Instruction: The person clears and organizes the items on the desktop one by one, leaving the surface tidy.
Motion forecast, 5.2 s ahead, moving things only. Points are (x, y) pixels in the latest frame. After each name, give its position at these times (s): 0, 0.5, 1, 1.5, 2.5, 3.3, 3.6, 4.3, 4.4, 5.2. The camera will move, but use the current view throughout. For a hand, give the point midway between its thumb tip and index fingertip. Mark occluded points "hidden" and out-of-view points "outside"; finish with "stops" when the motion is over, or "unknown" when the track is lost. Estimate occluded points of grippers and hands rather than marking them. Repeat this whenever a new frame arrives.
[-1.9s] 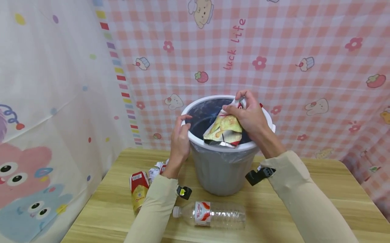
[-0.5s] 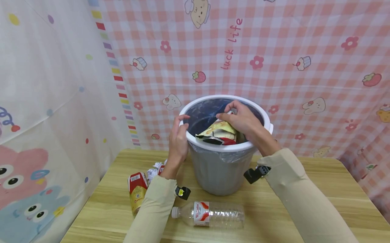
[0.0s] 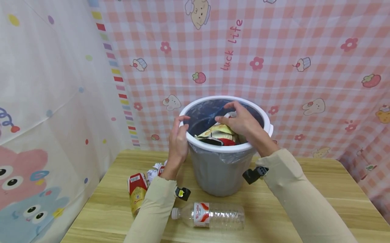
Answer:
right hand: (219, 113) (218, 115) (219, 112) (226, 101) (252, 100) (269, 115) (273, 120) (271, 138) (270, 140) (263, 157)

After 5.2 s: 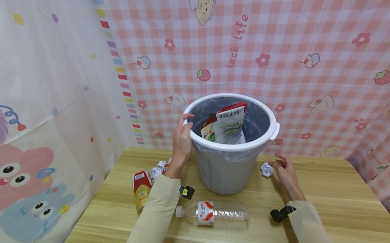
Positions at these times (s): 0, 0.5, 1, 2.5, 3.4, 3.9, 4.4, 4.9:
crumpled white paper ball: (266, 169) (266, 169) (267, 168) (266, 169) (268, 169) (273, 166) (278, 157) (283, 146)
right hand: (269, 156) (264, 158) (260, 161) (262, 164) (265, 162) (269, 158) (275, 149) (278, 140)

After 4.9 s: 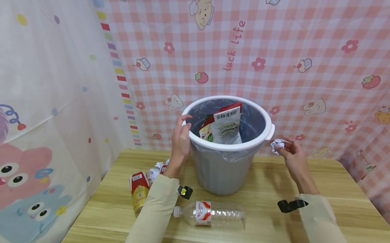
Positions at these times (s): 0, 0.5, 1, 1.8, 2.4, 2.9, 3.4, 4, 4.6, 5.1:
crumpled white paper ball: (278, 146) (286, 132) (288, 119) (263, 109) (247, 113) (244, 116) (245, 116) hidden hidden hidden
right hand: (273, 141) (282, 127) (283, 114) (259, 106) (243, 109) (242, 111) (242, 110) (245, 110) (250, 112) (252, 116)

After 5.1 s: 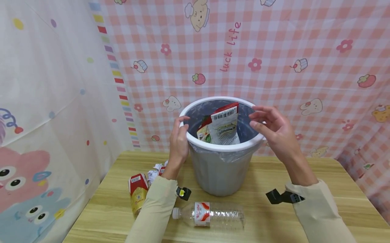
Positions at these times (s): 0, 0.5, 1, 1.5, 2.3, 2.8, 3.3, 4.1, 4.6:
right hand: (248, 116) (246, 128) (247, 148) (240, 173) (234, 194) (232, 201) (229, 204) stops

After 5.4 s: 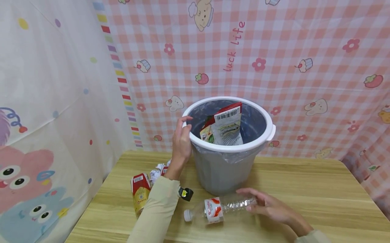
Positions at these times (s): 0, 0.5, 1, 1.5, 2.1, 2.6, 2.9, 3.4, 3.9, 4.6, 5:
clear plastic water bottle with red and white label: (223, 209) (238, 200) (249, 194) (257, 187) (269, 163) (262, 128) (257, 113) (251, 107) (246, 108) (233, 116) (228, 124)
right hand: (240, 196) (256, 188) (269, 183) (279, 176) (295, 152) (292, 127) (286, 117) (277, 111) (267, 109) (246, 113) (237, 120)

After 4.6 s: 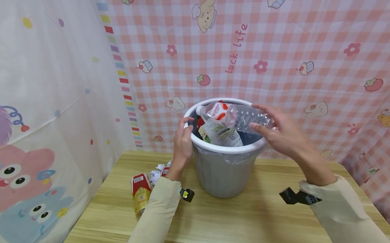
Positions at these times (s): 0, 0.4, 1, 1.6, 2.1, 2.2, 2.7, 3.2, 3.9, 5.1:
clear plastic water bottle with red and white label: (235, 117) (229, 126) (229, 129) (228, 133) stops
right hand: (247, 114) (238, 121) (237, 124) (236, 129) (236, 126) (236, 126) (236, 122) (246, 113) (250, 111) (249, 113)

